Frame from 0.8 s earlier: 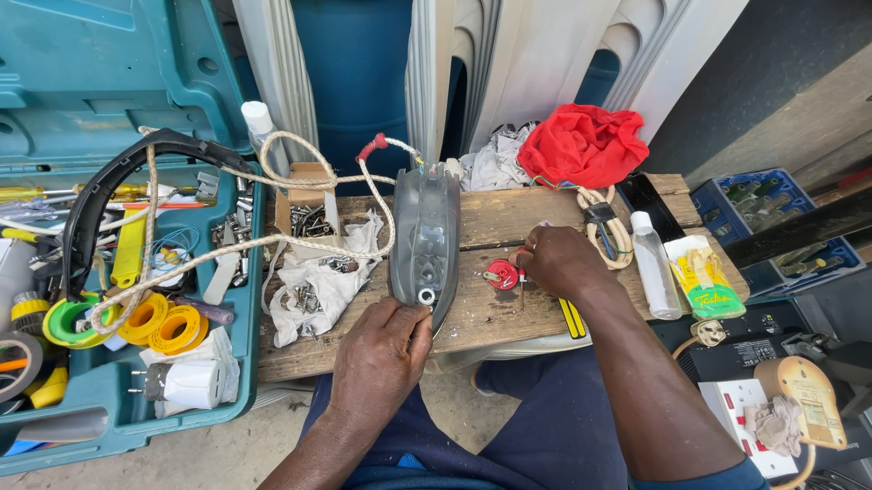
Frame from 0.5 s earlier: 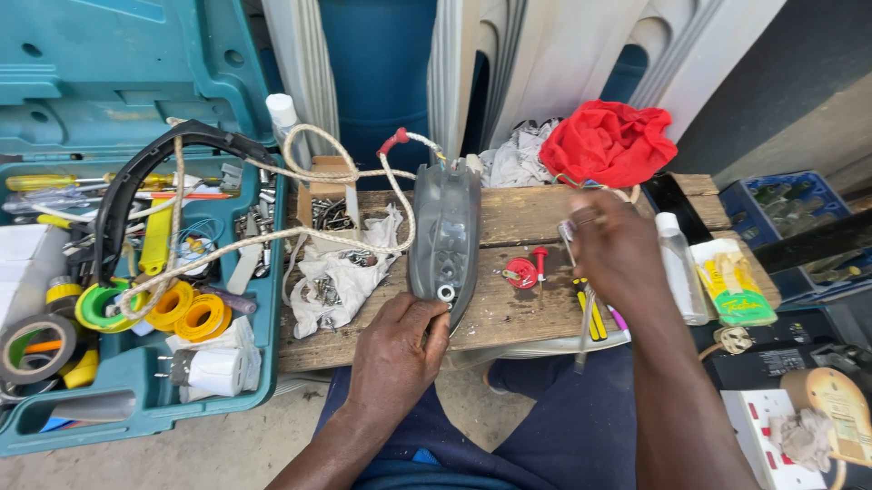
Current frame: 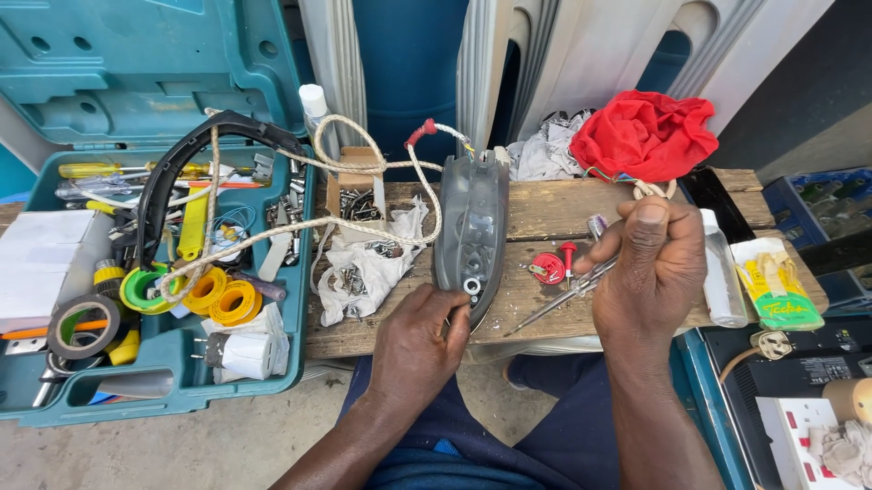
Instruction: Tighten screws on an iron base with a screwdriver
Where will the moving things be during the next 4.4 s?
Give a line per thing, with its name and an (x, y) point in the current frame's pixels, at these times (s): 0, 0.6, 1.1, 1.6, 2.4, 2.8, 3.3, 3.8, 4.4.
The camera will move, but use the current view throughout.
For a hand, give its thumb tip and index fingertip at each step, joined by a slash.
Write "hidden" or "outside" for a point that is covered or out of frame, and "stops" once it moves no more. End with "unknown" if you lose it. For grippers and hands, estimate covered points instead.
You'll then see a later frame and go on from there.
clear-handled screwdriver: (589, 279) (582, 263) (530, 264) (552, 252) (547, 256) (524, 261) (524, 263) (513, 261) (521, 267)
right hand: (656, 208)/(629, 213) (645, 219)/(645, 209) (554, 222)/(555, 214) (588, 203)/(582, 195) (558, 238)/(566, 182) (530, 248)/(541, 199) (527, 248)/(534, 198) (506, 250)/(522, 185) (532, 248)/(516, 181)

